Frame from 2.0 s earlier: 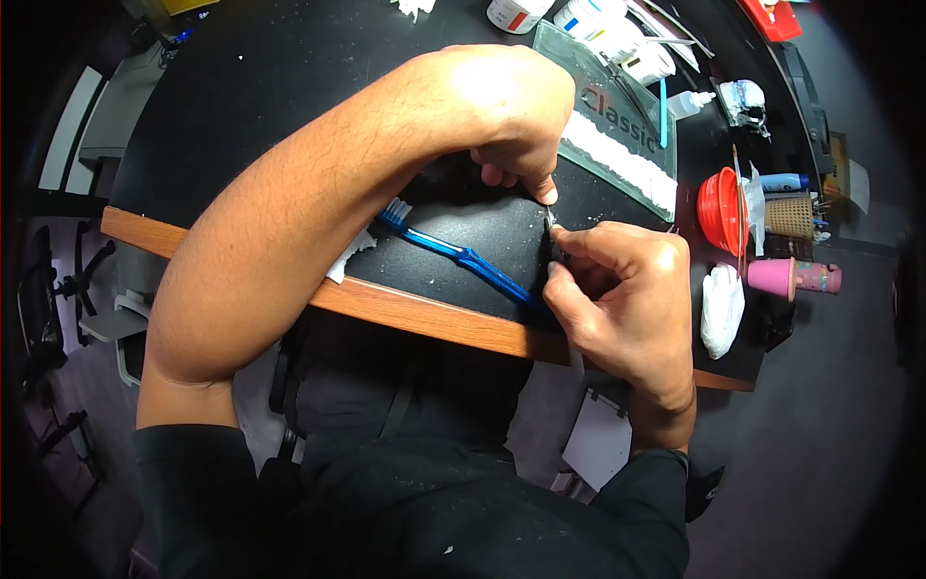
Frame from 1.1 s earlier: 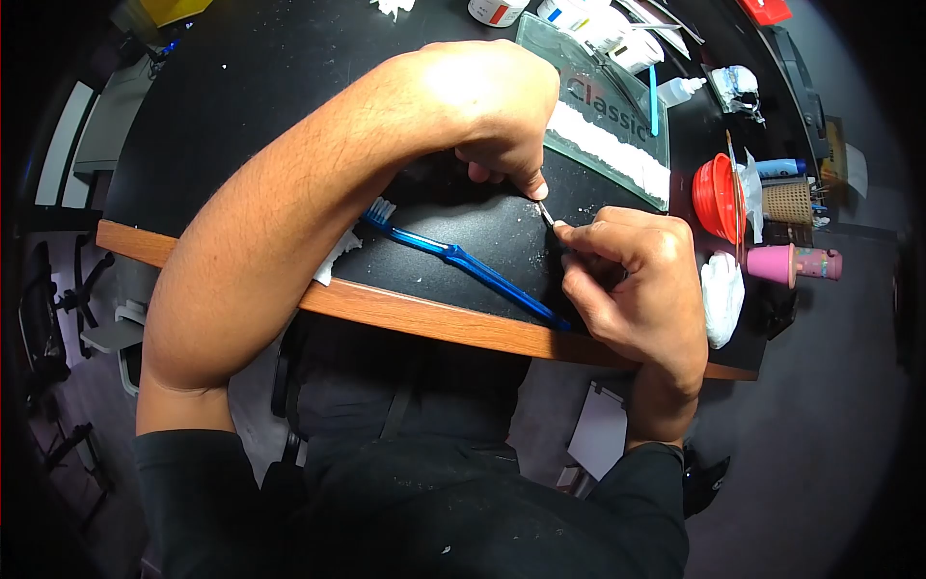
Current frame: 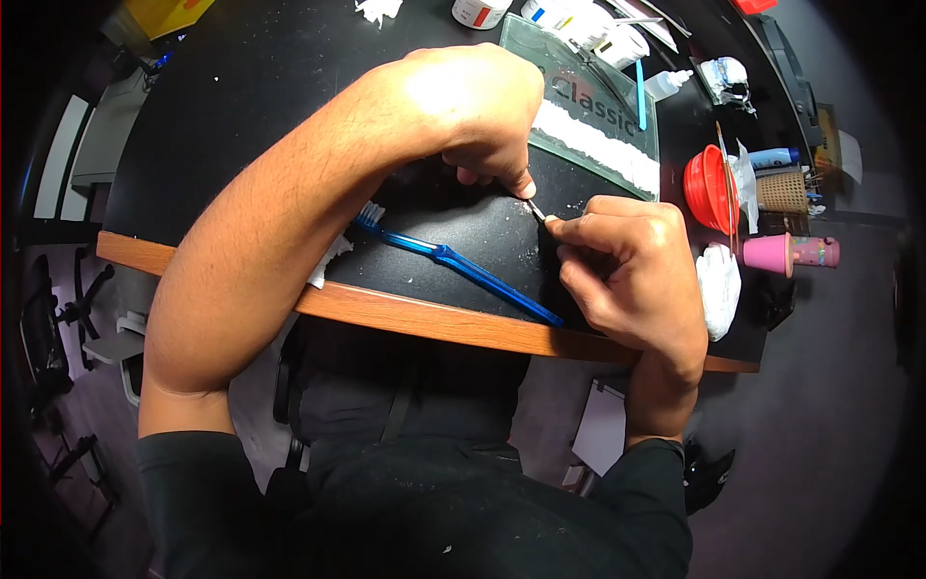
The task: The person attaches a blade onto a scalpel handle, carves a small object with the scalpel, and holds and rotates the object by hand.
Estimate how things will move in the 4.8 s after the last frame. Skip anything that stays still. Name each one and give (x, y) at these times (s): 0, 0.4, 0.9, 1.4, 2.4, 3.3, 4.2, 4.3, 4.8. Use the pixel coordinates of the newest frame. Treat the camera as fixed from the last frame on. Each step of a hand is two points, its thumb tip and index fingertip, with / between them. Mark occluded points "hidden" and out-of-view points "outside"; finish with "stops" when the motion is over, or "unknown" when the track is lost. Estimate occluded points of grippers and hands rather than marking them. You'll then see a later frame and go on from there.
metal scalpel: (541, 216) (538, 216) (537, 217) (535, 218) (516, 236) (536, 217) stops
tiny whitish workpiece: (528, 200) (526, 200) (524, 199) (523, 201) (498, 205) hidden (523, 198) stops
left hand: (510, 186)/(466, 157) (510, 187)/(466, 157) (506, 189)/(461, 153) (508, 191)/(463, 156) (496, 192)/(447, 158) (503, 179)/(455, 144) (506, 191)/(460, 160) stops
right hand: (575, 256)/(567, 237) (569, 258)/(561, 237) (568, 256)/(558, 233) (564, 260)/(554, 238) (559, 274)/(539, 248) (574, 263)/(556, 230) (571, 253)/(557, 222) (572, 252)/(560, 224) (567, 254)/(559, 238)

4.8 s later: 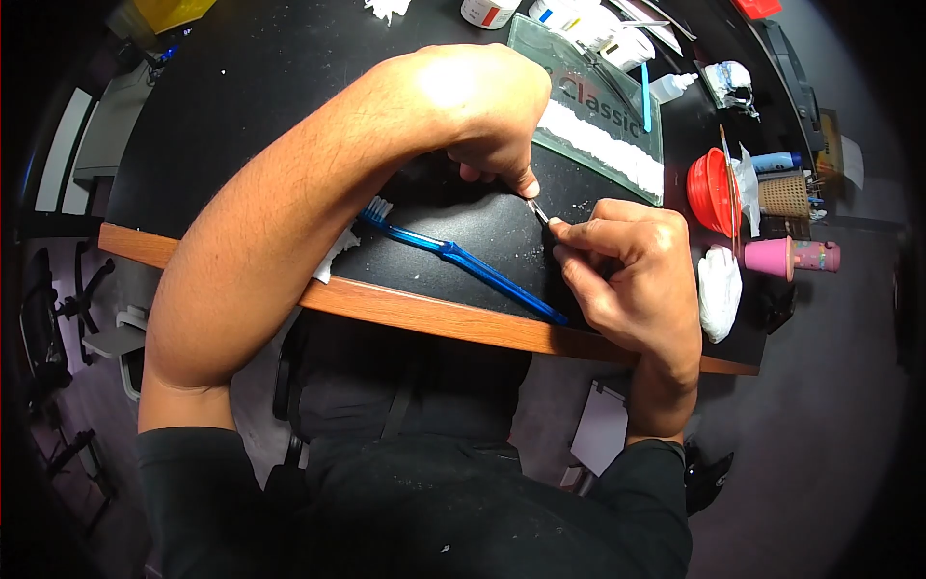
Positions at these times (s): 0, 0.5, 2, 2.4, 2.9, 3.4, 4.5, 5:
left hand: (514, 190)/(468, 156) (514, 190)/(468, 159) (510, 189)/(463, 160) (511, 190)/(463, 161) (511, 190)/(464, 160) (508, 189)/(467, 151) (533, 147)/(481, 111) (534, 144)/(484, 103)

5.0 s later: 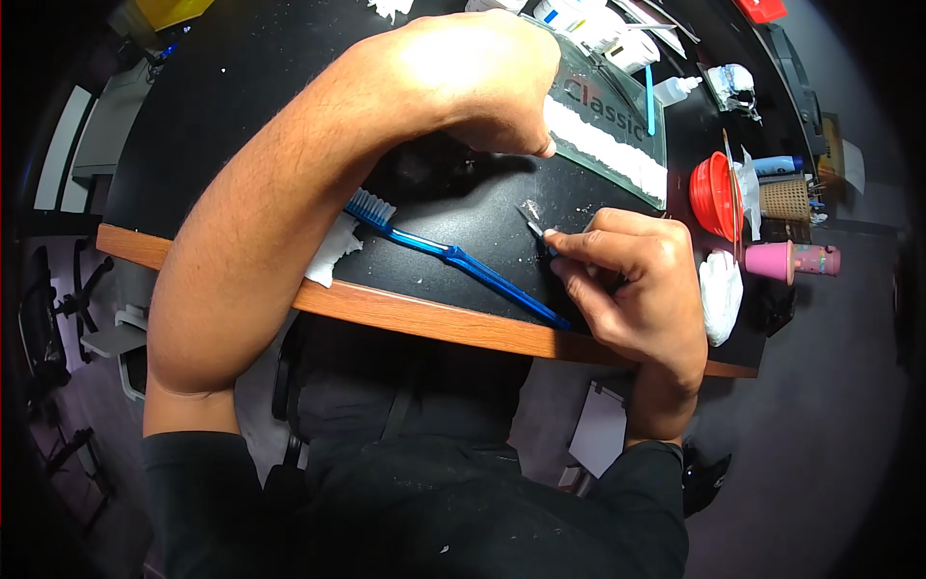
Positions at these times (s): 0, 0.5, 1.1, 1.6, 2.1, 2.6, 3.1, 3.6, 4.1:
metal scalpel: (538, 232) (552, 229) (548, 225) (549, 225) (549, 224) (555, 214) (550, 213) stops
left hand: (539, 147)/(490, 105) (527, 164)/(486, 115) (522, 184)/(480, 132) (516, 198)/(473, 150) (520, 193)/(476, 149) (510, 186)/(471, 146) stops
right hand: (573, 265)/(561, 244) (582, 259)/(573, 243) (577, 258)/(571, 243) (577, 258)/(571, 238) (576, 255)/(570, 236) (582, 241)/(571, 225) (586, 235)/(568, 218) (576, 229)/(567, 220) (582, 238)/(566, 225)

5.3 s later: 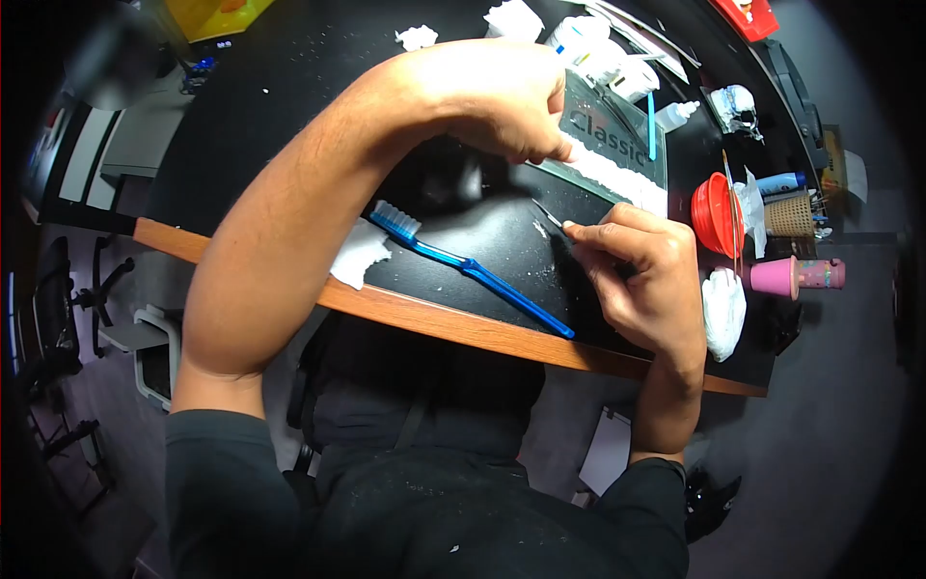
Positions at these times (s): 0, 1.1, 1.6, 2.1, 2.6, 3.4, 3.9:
metal scalpel: (556, 221) (553, 192) (551, 185) (577, 219) stops
left hand: (563, 162)/(510, 144) (588, 123)/(556, 116) (601, 155)/(586, 139) (616, 89)/(564, 95) (596, 103)/(585, 84) (596, 150)/(586, 135) (710, 167)/(668, 205)
right hand: (583, 251)/(576, 238) (582, 214)/(577, 205) (576, 207)/(577, 198) (596, 194)/(590, 181) (609, 184)/(605, 171) (595, 186)/(596, 185) (704, 197)/(629, 155)

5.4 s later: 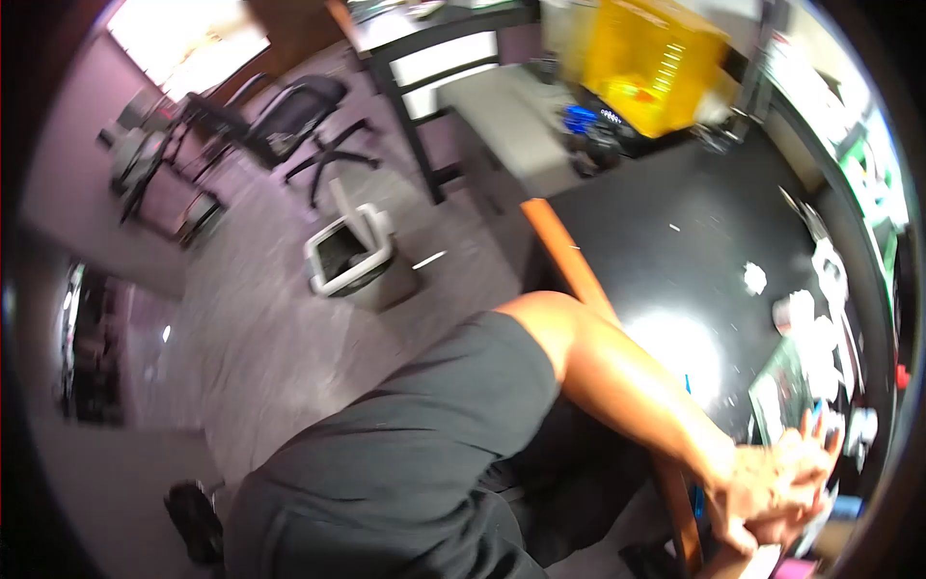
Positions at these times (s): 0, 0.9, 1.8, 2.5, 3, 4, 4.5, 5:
left hand: (766, 542)/(807, 505) (841, 359)/(837, 351) (830, 372)/(826, 360) (830, 371)/(823, 358) (827, 363)/(818, 352) (825, 363)/(816, 351) (826, 374)/(821, 357) (826, 376)/(822, 358)

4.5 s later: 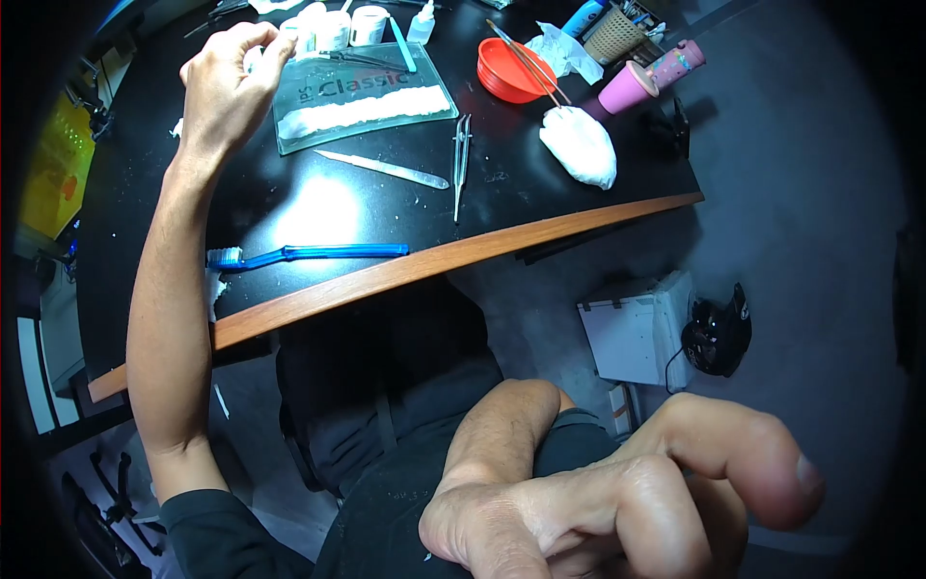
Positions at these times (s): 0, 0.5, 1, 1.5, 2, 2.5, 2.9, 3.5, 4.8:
left hand: (287, 39)/(279, 43) (287, 41)/(279, 42) (289, 41)/(278, 49) (286, 42)/(276, 51) (288, 42)/(278, 51) (287, 42)/(278, 49) (291, 44)/(280, 45) (395, 210)/(393, 184) (355, 136)/(307, 131)
right hand: outside outside/(748, 574) (683, 521)/(731, 508) (614, 529)/(666, 508) (656, 549)/(712, 512) (650, 524)/(708, 474) (445, 213)/(487, 180) (445, 208)/(477, 177) (705, 559)/(710, 524)

